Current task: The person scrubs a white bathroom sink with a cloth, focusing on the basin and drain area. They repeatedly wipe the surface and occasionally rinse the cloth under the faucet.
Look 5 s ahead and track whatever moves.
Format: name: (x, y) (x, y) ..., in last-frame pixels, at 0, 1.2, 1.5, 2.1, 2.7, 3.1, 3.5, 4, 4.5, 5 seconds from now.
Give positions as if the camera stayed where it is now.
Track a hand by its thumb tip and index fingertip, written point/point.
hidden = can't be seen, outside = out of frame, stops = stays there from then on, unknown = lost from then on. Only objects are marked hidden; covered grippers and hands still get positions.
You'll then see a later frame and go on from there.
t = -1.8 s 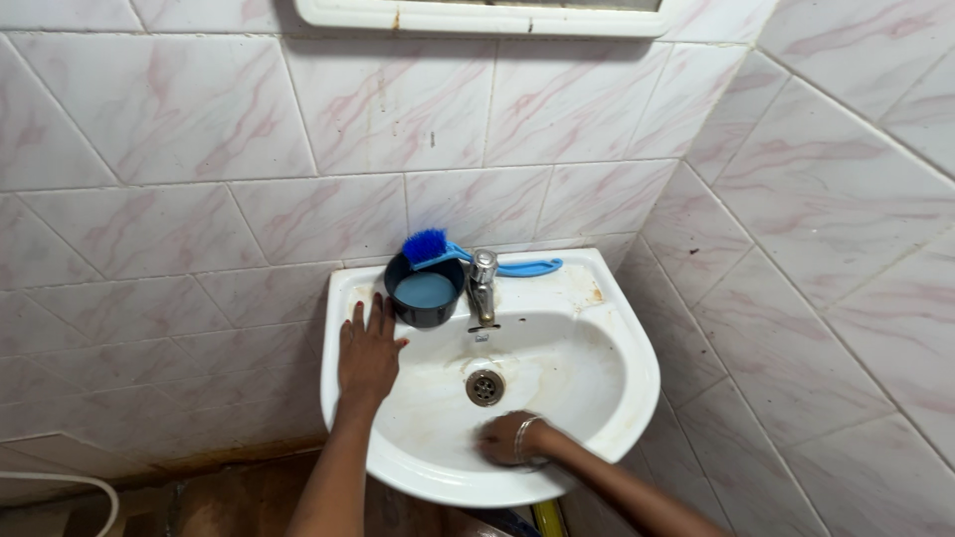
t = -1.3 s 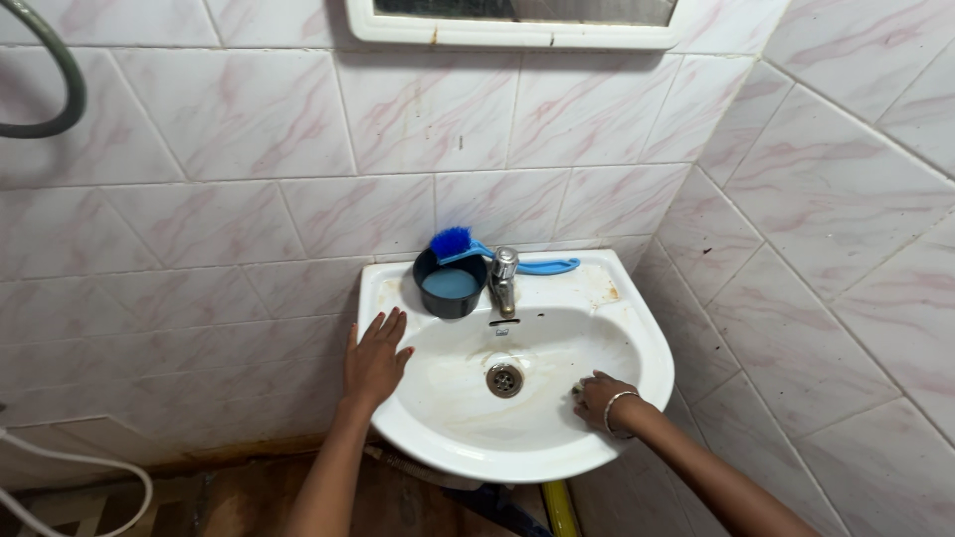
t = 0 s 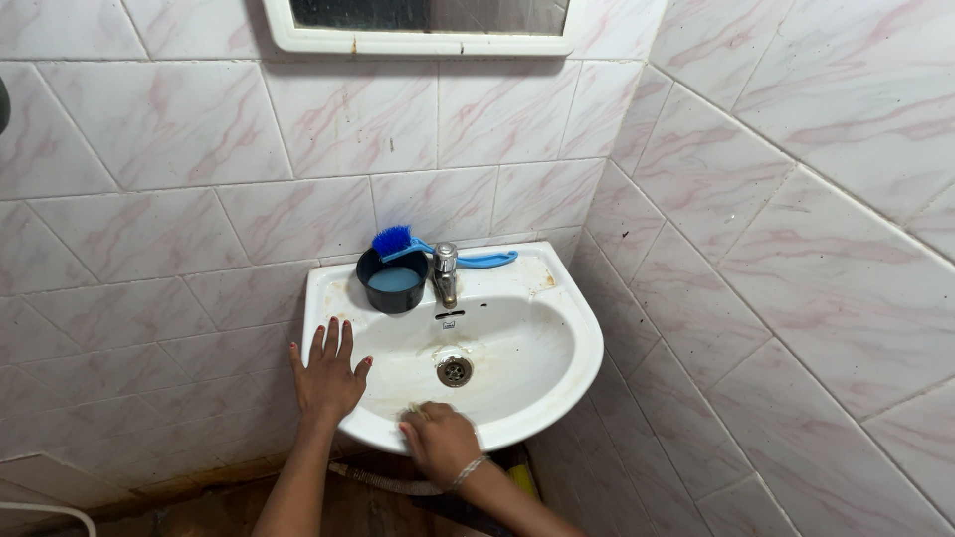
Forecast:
small olive-green scrubbing cloth: (412, 413) (482, 407) (499, 405) (543, 297) (553, 316) (522, 273) (529, 286) (509, 283) (522, 272) (518, 300)
left hand: (367, 359)/(346, 324) (368, 364)/(340, 325) (356, 364)/(339, 327) (345, 367)/(342, 325) (360, 347)/(338, 314) (366, 341)/(335, 309) (369, 335)/(337, 304) stops
right hand: (401, 426)/(404, 422) (447, 409)/(461, 423) (506, 428)/(496, 416) (548, 299)/(542, 279) (561, 319)/(561, 296) (527, 274)/(528, 251) (548, 303)/(542, 290) (532, 298)/(523, 286) (534, 276)/(522, 265) (535, 297)/(531, 286)

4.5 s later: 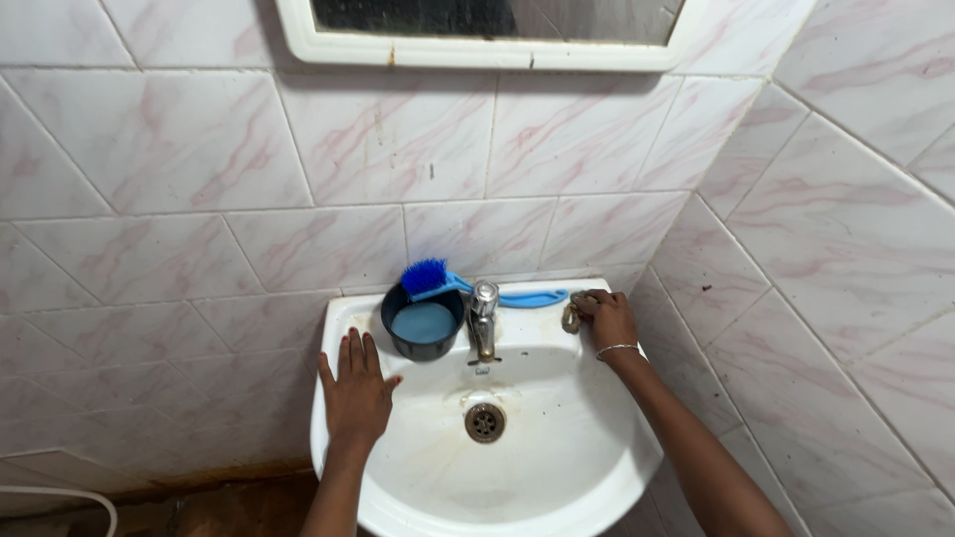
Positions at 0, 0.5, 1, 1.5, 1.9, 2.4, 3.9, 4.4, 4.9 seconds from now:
small olive-green scrubbing cloth: (575, 313) (569, 352) (520, 341) (517, 334) (520, 335) (523, 337) (544, 304) (579, 305) (534, 294)
right hand: (586, 314)/(574, 299) (587, 344)/(583, 330) (524, 330)/(511, 311) (522, 324)/(515, 310) (506, 305)/(509, 291) (505, 282)/(489, 264) (528, 313)/(532, 303) (580, 312)/(585, 304) (532, 299)/(539, 288)

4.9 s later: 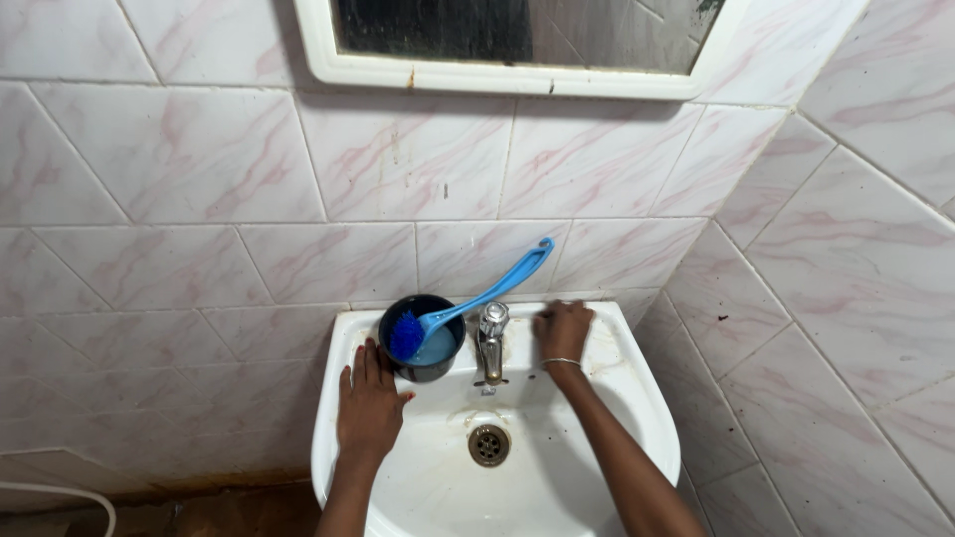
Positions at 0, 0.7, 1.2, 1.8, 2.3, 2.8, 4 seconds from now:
small olive-green scrubbing cloth: (543, 318) (588, 330) (605, 363) (591, 385) (508, 349) (594, 369) (605, 364)
right hand: (541, 321)/(548, 310) (587, 332)/(591, 327) (604, 367)/(612, 356) (588, 395)/(589, 391) (504, 354)/(507, 326) (607, 368)/(600, 342) (613, 374)/(617, 365)

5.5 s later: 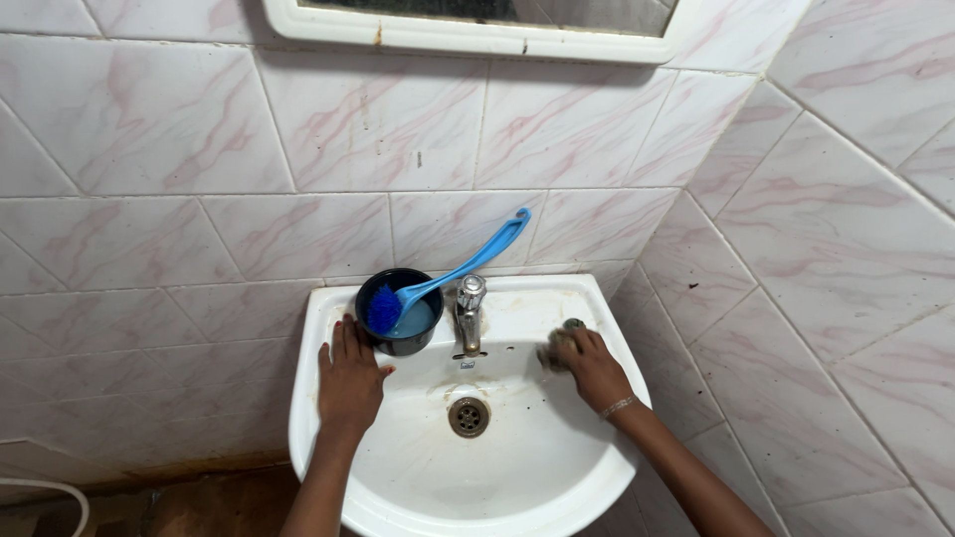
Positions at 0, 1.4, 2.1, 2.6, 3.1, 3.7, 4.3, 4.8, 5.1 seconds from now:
small olive-green scrubbing cloth: (560, 345) (522, 424) (480, 451) (467, 426) (513, 424) (451, 463) (423, 441) (539, 400) (364, 454)
right hand: (573, 367)/(556, 350) (505, 398)/(501, 398) (500, 477)/(488, 465) (488, 430)/(479, 396) (533, 445)/(520, 423) (477, 488)/(476, 479) (414, 480)/(412, 442) (534, 446)/(536, 404) (373, 492)/(357, 463)

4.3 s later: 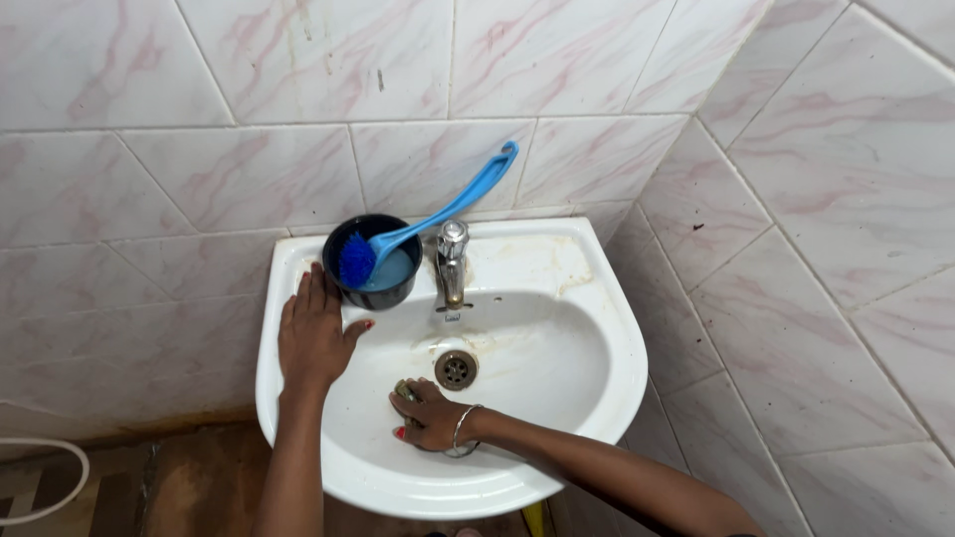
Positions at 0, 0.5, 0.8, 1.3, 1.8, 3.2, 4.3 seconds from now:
small olive-green scrubbing cloth: (407, 392) (528, 349) (343, 408) (400, 384) (445, 365) (411, 380) (556, 380)
right hand: (398, 432)/(397, 394) (523, 394)/(525, 353) (352, 447)/(337, 417) (488, 378)/(463, 351) (447, 395)/(446, 363) (402, 406)/(410, 372) (569, 397)/(559, 392)

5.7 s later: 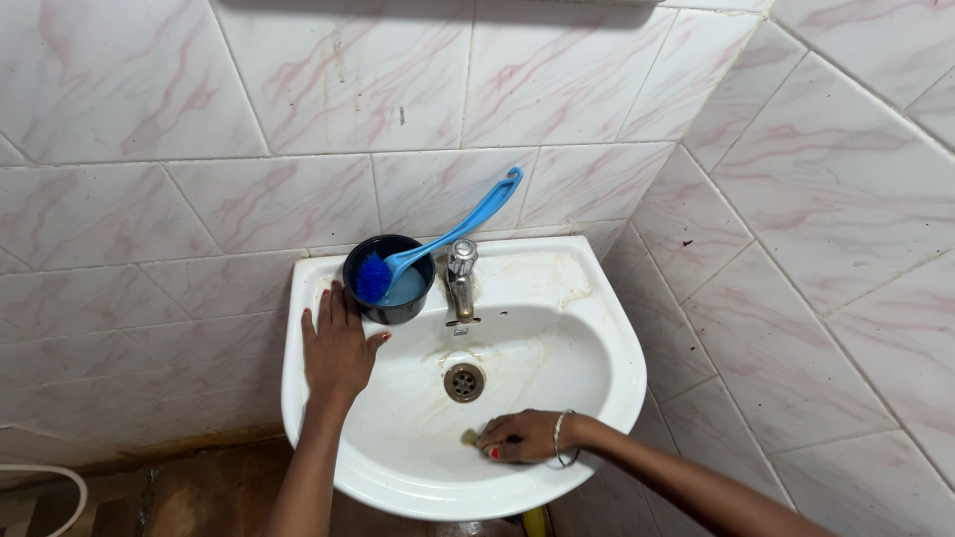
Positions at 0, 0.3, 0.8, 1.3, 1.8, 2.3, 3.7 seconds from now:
small olive-green scrubbing cloth: (480, 439) (566, 414) (597, 306) (580, 296) (561, 284) (563, 286) (555, 294)
right hand: (497, 453)/(488, 450) (580, 437)/(566, 419) (608, 301)/(608, 272) (497, 273)/(502, 250) (566, 286)/(562, 266) (569, 272)/(564, 265) (559, 280)/(552, 268)

